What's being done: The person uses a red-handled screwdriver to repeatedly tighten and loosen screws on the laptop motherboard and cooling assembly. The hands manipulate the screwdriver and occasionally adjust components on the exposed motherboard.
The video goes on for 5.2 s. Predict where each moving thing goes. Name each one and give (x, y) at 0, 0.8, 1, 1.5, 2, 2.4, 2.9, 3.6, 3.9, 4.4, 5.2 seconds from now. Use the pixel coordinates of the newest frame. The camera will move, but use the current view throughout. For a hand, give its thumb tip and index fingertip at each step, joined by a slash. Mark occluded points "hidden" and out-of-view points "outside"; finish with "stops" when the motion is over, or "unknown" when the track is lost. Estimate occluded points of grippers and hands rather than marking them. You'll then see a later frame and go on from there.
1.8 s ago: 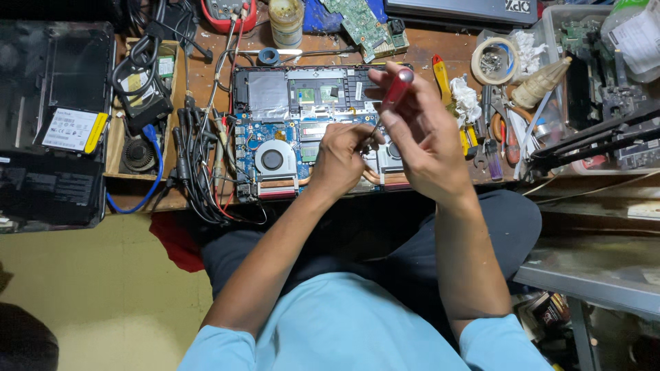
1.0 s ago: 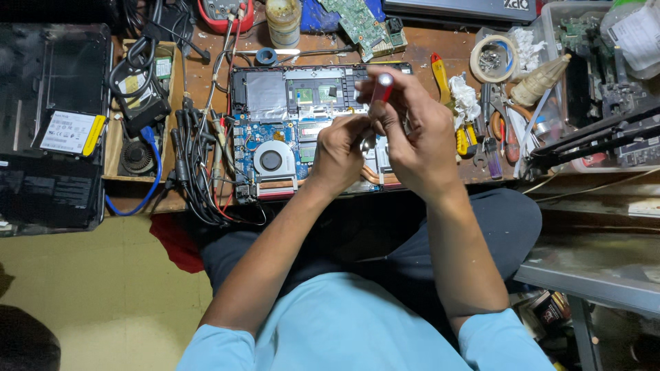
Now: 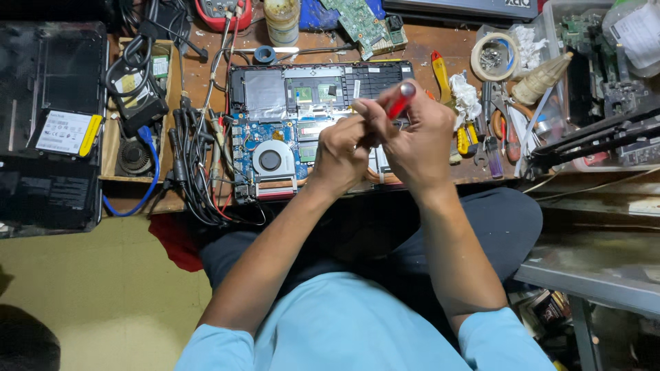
red-handled screwdriver: (396, 107) (389, 98) (393, 96) (394, 100) (448, 128) (443, 150) (447, 160) (446, 158) (444, 157) (440, 155) (436, 158)
left hand: (359, 138)/(366, 147) (366, 131)/(374, 145) (363, 142)/(380, 133) (373, 136)/(380, 145) (350, 168)/(361, 151) (357, 180)/(354, 160) (365, 186)/(360, 169) (345, 182)/(357, 176) (352, 184)/(357, 182) (366, 198)/(369, 197) (345, 179)/(353, 182)
right hand: (358, 103)/(373, 107) (373, 108)/(373, 61) (375, 97)/(388, 86) (376, 107)/(388, 93) (431, 122)/(428, 116) (400, 158)/(402, 153) (394, 164)/(399, 163) (400, 162)/(404, 160) (399, 165)/(402, 163) (400, 168)/(400, 167) (395, 163)/(396, 163)

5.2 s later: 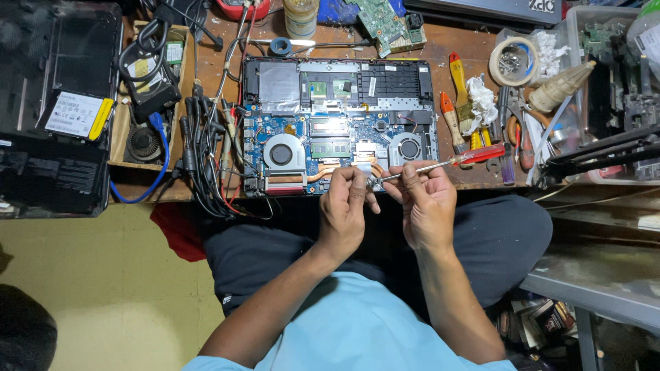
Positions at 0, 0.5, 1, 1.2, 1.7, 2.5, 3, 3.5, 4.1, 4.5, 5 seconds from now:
red-handled screwdriver: (451, 162) (449, 164) (440, 172) (449, 168) (443, 175) (407, 141) (369, 147) (339, 164) (335, 150) stops
left hand: (357, 178)/(366, 181) (366, 186)/(367, 185) (347, 176)/(355, 179) (324, 164)/(339, 170) (327, 162)/(333, 163) (282, 162)/(277, 144) (288, 170)/(290, 153) (323, 177)/(325, 175) (336, 176)/(323, 158) (318, 166)/(330, 173) (315, 177)/(335, 175)
right hand: (409, 165)/(409, 165) (409, 166)/(409, 168) (400, 167)/(400, 167) (410, 162)/(413, 160) (388, 166)/(398, 170) (348, 152)/(350, 154) (326, 169)/(326, 172) (325, 180)/(326, 174) (306, 162)/(340, 152) (313, 165)/(297, 126) (313, 172)/(301, 121)

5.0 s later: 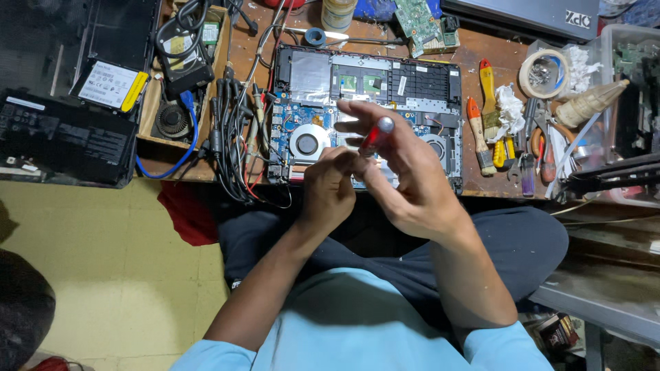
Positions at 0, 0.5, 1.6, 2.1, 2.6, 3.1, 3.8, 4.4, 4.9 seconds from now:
red-handled screwdriver: (371, 139) (371, 141) (366, 141) (411, 128) (453, 155) (458, 158) (475, 169) (451, 158) (421, 154)
left hand: (344, 168)/(366, 168) (341, 162)/(359, 165) (351, 157)/(366, 161) (369, 181)/(358, 144) (371, 179)/(364, 149) (372, 173)/(368, 171) (353, 158)/(356, 163) (342, 163)/(343, 151) (350, 173)/(354, 161)
right hand: (358, 159)/(352, 108) (349, 157)/(345, 118) (352, 157)/(347, 117) (407, 127)/(413, 111) (408, 162)/(410, 155) (412, 161)/(416, 157) (423, 162)/(429, 164) (398, 162)/(400, 166) (382, 166)/(382, 168)

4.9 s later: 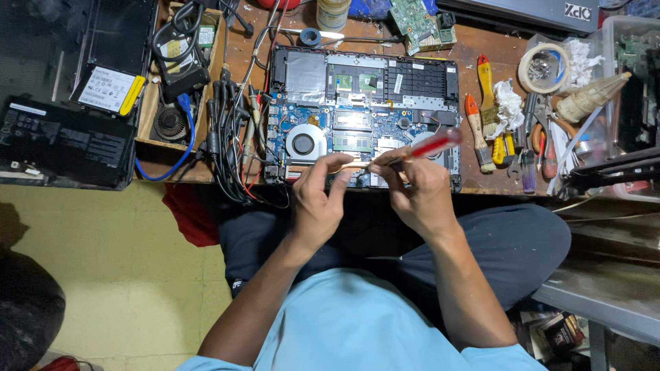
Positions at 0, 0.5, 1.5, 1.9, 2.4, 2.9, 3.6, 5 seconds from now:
red-handled screwdriver: (415, 151) (383, 141) (393, 143) (390, 146) (378, 143) (379, 142) (382, 140) (405, 136)
left hand: (344, 172)/(348, 159) (371, 164)/(371, 168) (359, 167)/(379, 168) (363, 156)/(378, 168) (362, 160)/(370, 177) (367, 170)/(376, 170) (367, 163)/(375, 173) (375, 156)/(383, 158)
right hand: (376, 164)/(376, 166) (372, 162)/(368, 134) (382, 147)/(373, 128) (366, 151)/(373, 135) (386, 123)/(362, 140) (401, 140)/(371, 141) (381, 138)/(366, 151) (404, 129)/(382, 129)

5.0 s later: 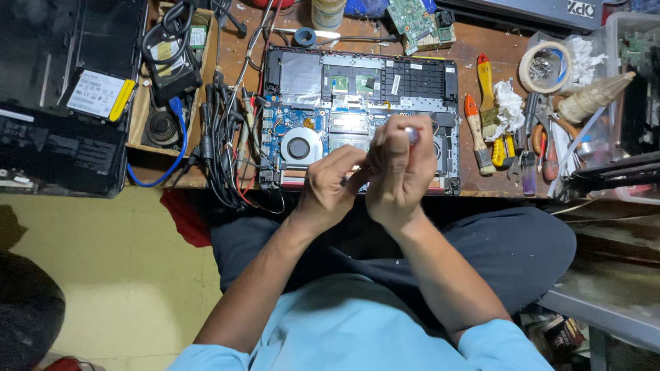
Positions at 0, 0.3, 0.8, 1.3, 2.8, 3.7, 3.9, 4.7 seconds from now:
red-handled screwdriver: (402, 144) (388, 147) (377, 163) (369, 155) (374, 155) (383, 154) (389, 152) (437, 140)
left hand: (371, 164)/(379, 166) (360, 162)/(366, 176) (357, 168)/(365, 183) (347, 171)/(361, 176) (359, 167)/(371, 176) (369, 167)/(373, 185) (369, 167)/(382, 179) (361, 157)/(362, 136)
right hand: (400, 138)/(378, 138) (387, 158)/(358, 152) (386, 160)/(354, 170) (390, 149)/(350, 148) (370, 161)/(372, 143) (372, 157)/(381, 144) (374, 157)/(395, 150) (397, 147)/(403, 141)

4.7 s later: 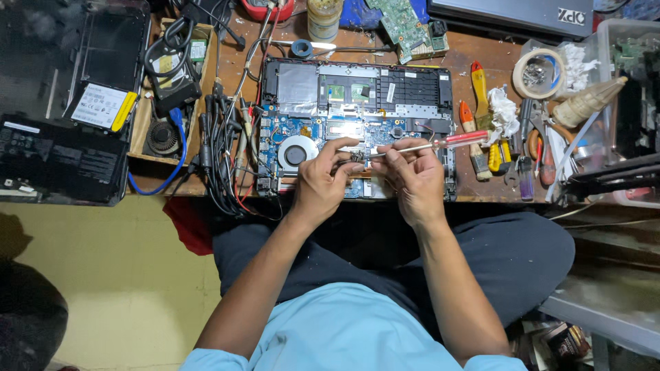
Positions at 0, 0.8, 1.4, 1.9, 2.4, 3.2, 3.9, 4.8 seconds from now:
red-handled screwdriver: (431, 145) (433, 156) (433, 160) (432, 171) (449, 175) (453, 154) (391, 130) (385, 118)
left hand: (356, 163)/(357, 142) (361, 162)/(359, 159) (355, 157)/(360, 156) (349, 148)/(355, 150) (337, 146)/(342, 147) (328, 148)/(338, 126) (331, 152)/(346, 137) (371, 162)/(372, 141)
right hand: (392, 152)/(398, 147) (393, 157)/(400, 155) (390, 159)/(397, 159) (383, 160)/(393, 161) (397, 156)/(407, 160) (402, 145)/(404, 149) (363, 151)/(363, 154) (363, 121)/(381, 103)

